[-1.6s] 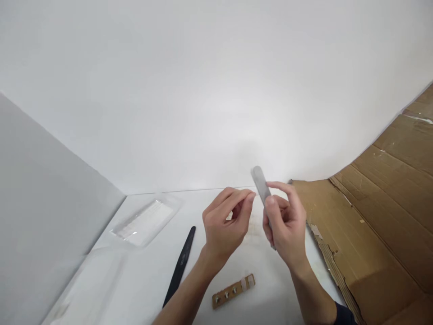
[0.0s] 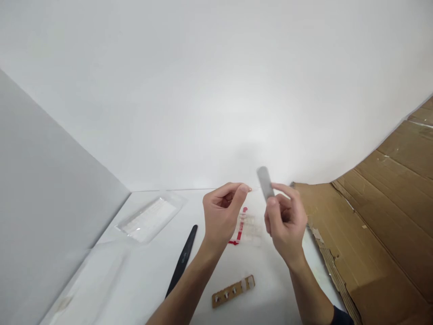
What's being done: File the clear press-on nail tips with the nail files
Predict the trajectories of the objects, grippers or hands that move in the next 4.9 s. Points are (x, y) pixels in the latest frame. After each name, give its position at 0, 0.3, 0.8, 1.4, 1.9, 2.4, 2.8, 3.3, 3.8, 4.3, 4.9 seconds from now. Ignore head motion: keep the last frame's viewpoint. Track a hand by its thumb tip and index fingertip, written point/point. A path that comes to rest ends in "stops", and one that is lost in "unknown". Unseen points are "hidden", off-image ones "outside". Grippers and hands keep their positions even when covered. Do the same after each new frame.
grey nail buffer file: (269, 194) (261, 197) (261, 197) (263, 191) (264, 192) (257, 194) (255, 194) (265, 196) (268, 197) (265, 200) (266, 196)
clear press-on nail tip: (250, 189) (248, 190) (247, 190) (249, 187) (255, 190) (248, 188) (247, 188) (258, 193) (260, 197) (256, 196) (259, 194)
left hand: (246, 186)/(250, 194) (247, 184)/(249, 194) (250, 183)/(248, 195) (246, 185)/(251, 194) (249, 187)/(254, 196) (246, 187)/(250, 197) (246, 188)/(250, 199) (253, 188)/(252, 208) (256, 191)/(248, 217) (255, 190)/(248, 216) (258, 187)/(258, 204)
right hand: (266, 197)/(266, 187) (265, 198)/(263, 187) (266, 198)/(265, 187) (263, 195)/(262, 186) (262, 196)/(261, 187) (257, 199)/(254, 190) (256, 201)/(254, 191) (263, 205)/(265, 193) (268, 208)/(271, 196) (267, 211)/(268, 200) (269, 206)/(271, 195)

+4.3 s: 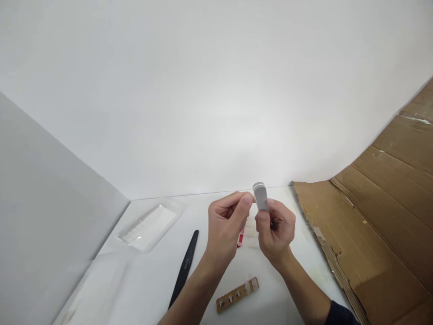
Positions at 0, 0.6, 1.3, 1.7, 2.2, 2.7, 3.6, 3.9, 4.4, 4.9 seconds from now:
grey nail buffer file: (262, 203) (264, 198) (263, 197) (263, 198) (260, 199) (265, 194) (264, 194) (258, 195) stops
left hand: (252, 194)/(247, 220) (254, 191)/(256, 207) (252, 198)/(260, 204) (248, 200)/(257, 206) (244, 200)/(253, 204) (242, 196)/(251, 200) (245, 195)/(253, 199) (245, 195)/(254, 200) (244, 194)/(252, 199) (244, 194)/(250, 199)
right hand: (265, 214)/(265, 203) (267, 208)/(269, 198) (265, 204)/(264, 194) (264, 204)/(260, 195) (264, 203)/(260, 189) (264, 200)/(259, 179) (263, 202)/(259, 178) (261, 202)/(254, 180) stops

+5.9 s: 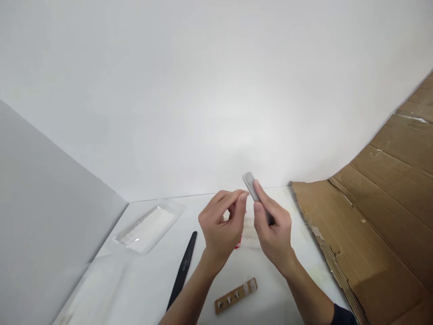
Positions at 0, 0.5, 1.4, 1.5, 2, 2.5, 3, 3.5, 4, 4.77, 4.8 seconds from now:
grey nail buffer file: (256, 194) (254, 192) (254, 195) (257, 190) (261, 195) (275, 200) (273, 207) (270, 207) (257, 196) (264, 185) (268, 186)
clear press-on nail tip: (248, 193) (249, 197) (244, 192) (241, 190) (243, 191) (251, 194) (256, 194) (256, 193) (249, 195) stops
left hand: (241, 192)/(249, 197) (242, 197)/(251, 201) (238, 191)/(245, 196) (237, 190)/(244, 195) (239, 187)/(243, 199) (252, 190)/(252, 201) (253, 189)/(256, 201) (255, 193)/(254, 199) (253, 194)/(252, 202) (247, 196)/(249, 202) (247, 196)/(250, 202)
right hand: (259, 201)/(253, 178) (257, 200)/(250, 181) (257, 201)/(249, 180) (258, 201)/(250, 178) (259, 204)/(248, 183) (262, 193)/(258, 193) (262, 191)/(264, 203) (263, 190)/(260, 196) (257, 205)/(251, 190) (265, 195)/(260, 180) (265, 196)/(260, 181)

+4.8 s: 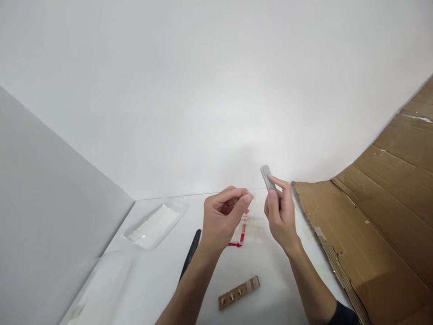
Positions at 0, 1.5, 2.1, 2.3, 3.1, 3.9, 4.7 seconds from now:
grey nail buffer file: (271, 185) (261, 197) (269, 188) (265, 190) (268, 199) (269, 196) (262, 194)
left hand: (251, 194)/(253, 200) (257, 197)/(257, 204) (259, 194)/(256, 203) (258, 193)/(255, 204) (256, 195)/(254, 204) (258, 197)/(253, 211) (253, 197)/(253, 204)
right hand: (268, 195)/(263, 180) (262, 209)/(251, 192) (268, 201)/(259, 186) (267, 202)/(258, 188) (268, 203)/(258, 187) (268, 207)/(257, 190) (266, 205)/(255, 189)

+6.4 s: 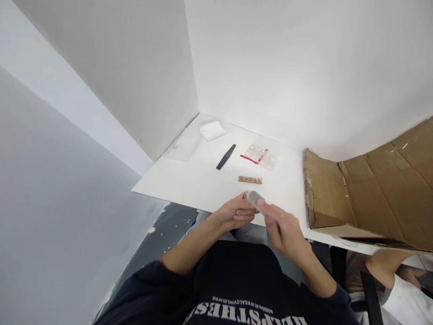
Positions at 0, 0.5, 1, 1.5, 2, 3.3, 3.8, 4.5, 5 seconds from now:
grey nail buffer file: (261, 205) (272, 183) (259, 196) (265, 182) (268, 194) hidden (264, 193) (269, 183) (266, 185)
clear press-on nail tip: (254, 206) (256, 191) (250, 190) (252, 184) (253, 193) (255, 185) (256, 187) (258, 182) (258, 181)
left hand: (259, 203)/(252, 210) (256, 190)/(253, 199) (253, 185)/(249, 195) (251, 185)/(246, 193) (253, 189)/(248, 199) (256, 183)/(256, 191) (257, 184)/(256, 194) (259, 181)/(259, 187) (258, 180)/(259, 184)
right hand: (272, 212)/(260, 195) (271, 199)/(262, 182) (267, 199)/(259, 182) (267, 201)/(257, 184) (268, 201)/(261, 186) unknown

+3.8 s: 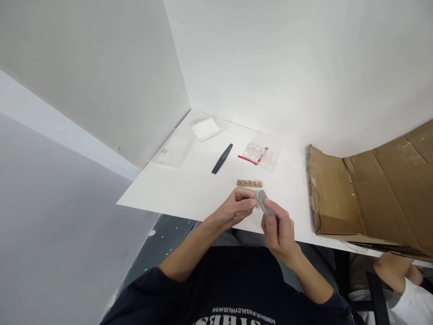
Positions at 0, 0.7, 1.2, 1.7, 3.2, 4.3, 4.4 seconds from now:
grey nail buffer file: (266, 207) (271, 195) (268, 197) hidden (278, 167) (302, 148) (288, 146)
clear press-on nail tip: (256, 202) (259, 195) (259, 195) (265, 190) (269, 159) (281, 133) (279, 135)
left hand: (258, 200)/(257, 209) (261, 195)/(261, 200) (259, 194)/(260, 197) (266, 192)/(267, 195) (273, 160)/(272, 168) (282, 130)/(279, 139) (282, 133)/(281, 141)

